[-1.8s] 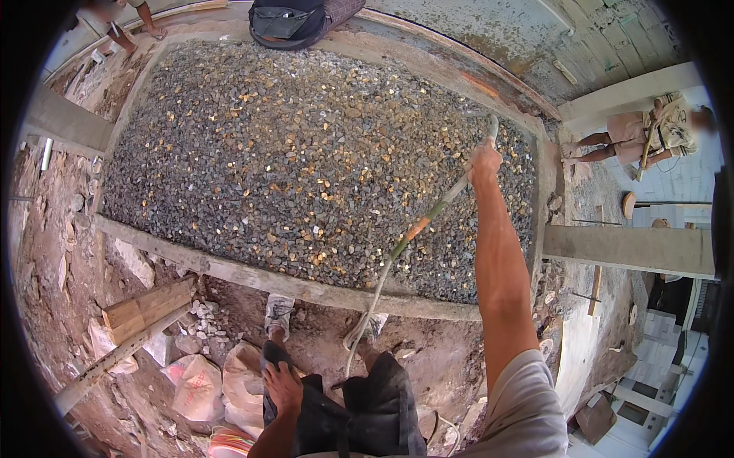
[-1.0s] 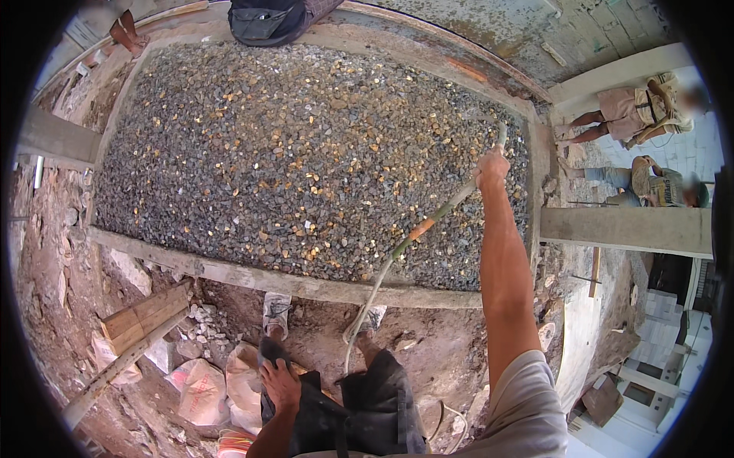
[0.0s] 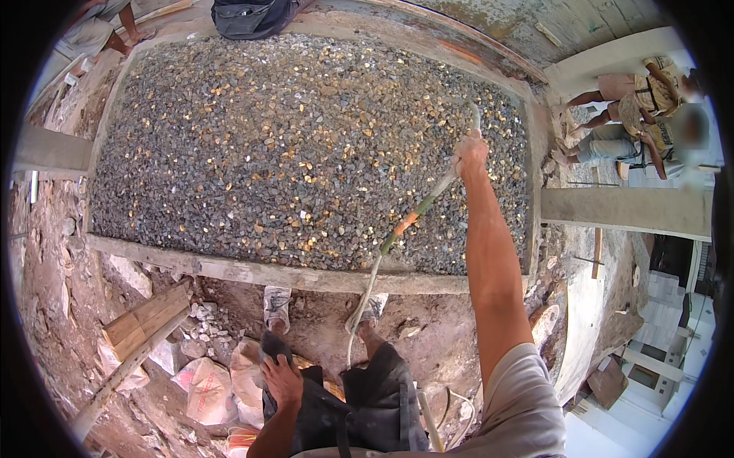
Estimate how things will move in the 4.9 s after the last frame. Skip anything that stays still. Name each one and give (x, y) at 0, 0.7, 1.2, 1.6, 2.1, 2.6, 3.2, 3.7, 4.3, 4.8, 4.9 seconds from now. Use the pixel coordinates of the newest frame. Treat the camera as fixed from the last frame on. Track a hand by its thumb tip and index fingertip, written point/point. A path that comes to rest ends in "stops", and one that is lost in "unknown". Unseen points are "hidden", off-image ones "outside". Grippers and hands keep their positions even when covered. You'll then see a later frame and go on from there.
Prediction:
green hose with orange tape: (405, 224) (414, 222) (412, 232) (415, 234) (422, 229) (416, 219) (405, 215) (400, 211) (395, 223) (407, 226) (409, 227)
right hand: (475, 132)/(467, 135) (489, 137)/(473, 145) (485, 151)/(475, 158) (489, 155)/(480, 161) (497, 143)/(483, 156) (481, 122)/(468, 135) (457, 110)/(445, 126) (452, 105)/(440, 122) (452, 122)/(443, 131) (476, 130)/(461, 141) (479, 132)/(465, 144)

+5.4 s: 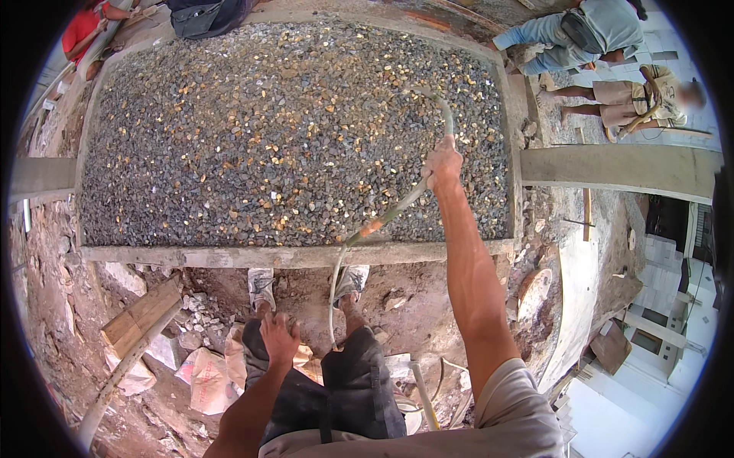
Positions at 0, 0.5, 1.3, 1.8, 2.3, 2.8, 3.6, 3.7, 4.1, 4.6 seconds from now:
green hose with orange tape: (372, 228) (378, 263) (391, 340) (391, 336) (348, 334) (361, 284) (394, 275) (391, 263) (360, 222) (352, 229)
left hand: (298, 325)/(286, 319) (385, 268)/(369, 258) (400, 342)/(385, 326) (402, 343)/(387, 319) (362, 340)/(342, 324) (382, 299)/(363, 291) (411, 271)/(395, 265) (408, 262)/(391, 257) (366, 231)/(355, 216) (354, 229)/(346, 225)
right hand: (449, 134)/(436, 149) (440, 174)/(426, 190) (499, 268)/(482, 277) (520, 258)/(503, 266) (450, 218)/(435, 234) (457, 133)/(448, 140) (459, 117)/(451, 126) (447, 110)/(439, 120) (396, 95)/(390, 104) (384, 118)/(380, 125)

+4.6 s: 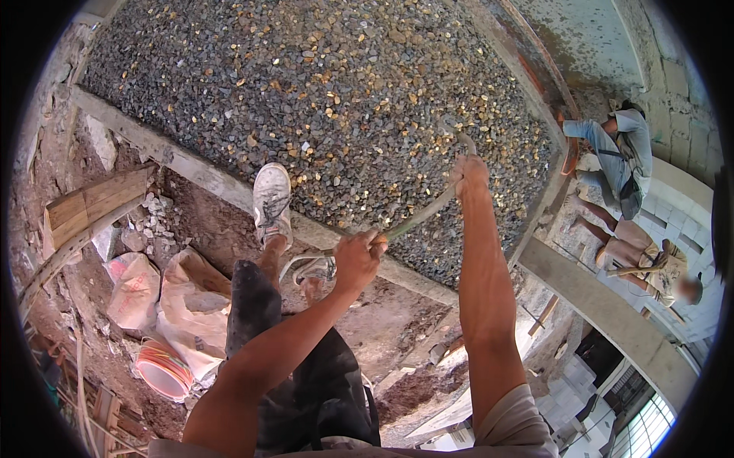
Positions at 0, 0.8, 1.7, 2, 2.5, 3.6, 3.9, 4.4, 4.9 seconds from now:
green hose with orange tape: (378, 242) (422, 220) (428, 210) (427, 214) (426, 238) (428, 274) (430, 279) (434, 242) (441, 226)
left hand: (384, 247)/(377, 236) (374, 260)/(370, 237) (390, 262)/(379, 264) (390, 265)/(379, 267) (401, 289)/(391, 288) (407, 320)/(401, 313) (407, 325)/(401, 318) (405, 296)/(397, 288) (409, 283)/(399, 275)
right hand: (470, 154)/(464, 158) (513, 116)/(511, 111) (490, 89)/(483, 86) (477, 88)/(471, 84) (443, 88)/(437, 91) (415, 112)/(412, 125) (416, 117)/(412, 130) (465, 95)/(461, 94) (478, 72)/(472, 76)

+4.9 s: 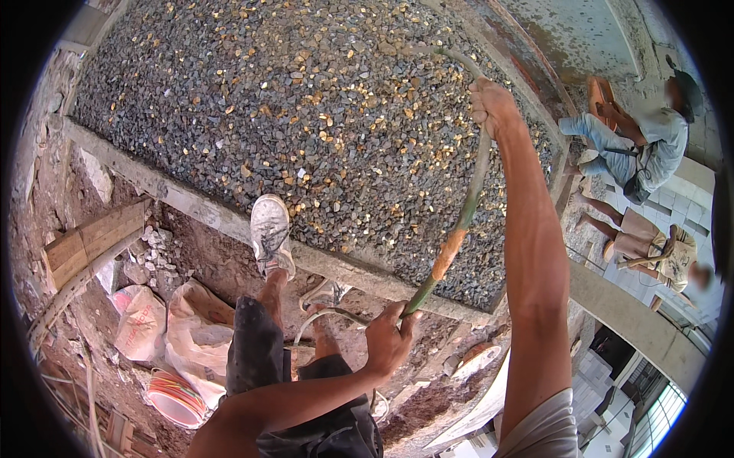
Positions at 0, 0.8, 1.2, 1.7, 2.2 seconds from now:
green hose with orange tape: (448, 254) (452, 260) (450, 240) (455, 230) (465, 220)
left hand: (418, 314)/(407, 306) (420, 316)/(410, 310) (416, 298)/(406, 294) (418, 291)/(407, 288) (425, 284)/(415, 280)
right hand: (477, 83)/(470, 88) (497, 99)/(489, 107) (506, 78)/(500, 84) (519, 87)/(516, 88) (530, 56)/(517, 57)

